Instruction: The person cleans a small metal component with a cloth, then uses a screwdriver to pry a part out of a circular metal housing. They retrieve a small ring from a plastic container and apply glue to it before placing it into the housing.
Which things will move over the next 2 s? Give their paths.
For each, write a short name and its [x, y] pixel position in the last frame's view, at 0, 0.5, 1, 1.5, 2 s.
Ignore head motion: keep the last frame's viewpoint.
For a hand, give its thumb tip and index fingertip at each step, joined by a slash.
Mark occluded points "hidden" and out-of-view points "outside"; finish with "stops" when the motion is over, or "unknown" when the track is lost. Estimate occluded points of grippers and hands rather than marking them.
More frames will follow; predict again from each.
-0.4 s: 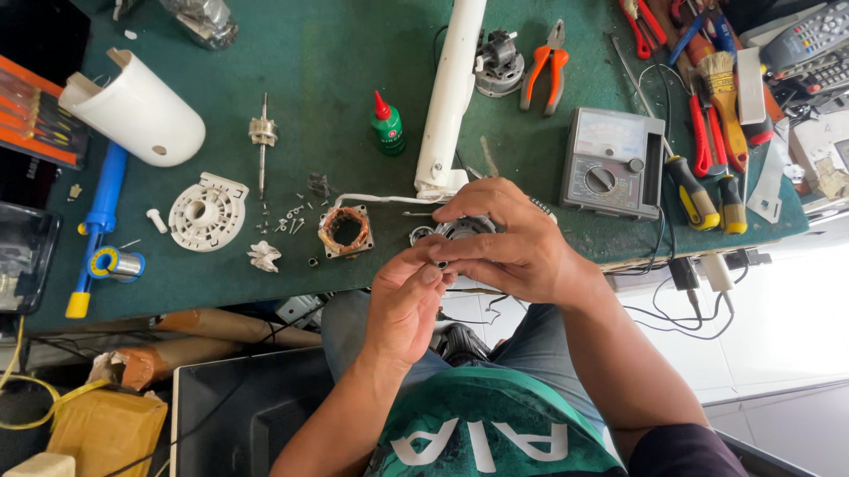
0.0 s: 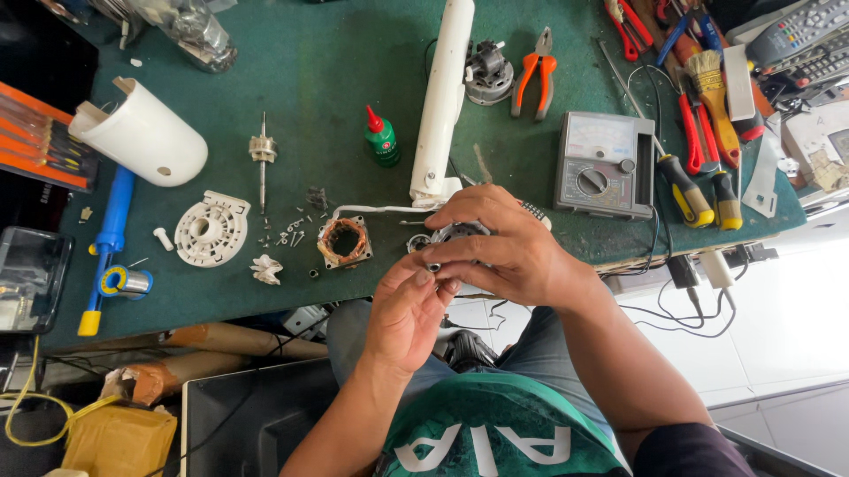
small metal bushing: [434, 268] [427, 257] [440, 250] [449, 258] [447, 258]
left hand: [430, 276]/[434, 256] [428, 269]/[426, 258] [443, 259]/[436, 255] stops
right hand: [435, 270]/[426, 259] [439, 270]/[432, 257] [455, 263]/[438, 257] [461, 253]/[447, 253] [461, 258]/[447, 252]

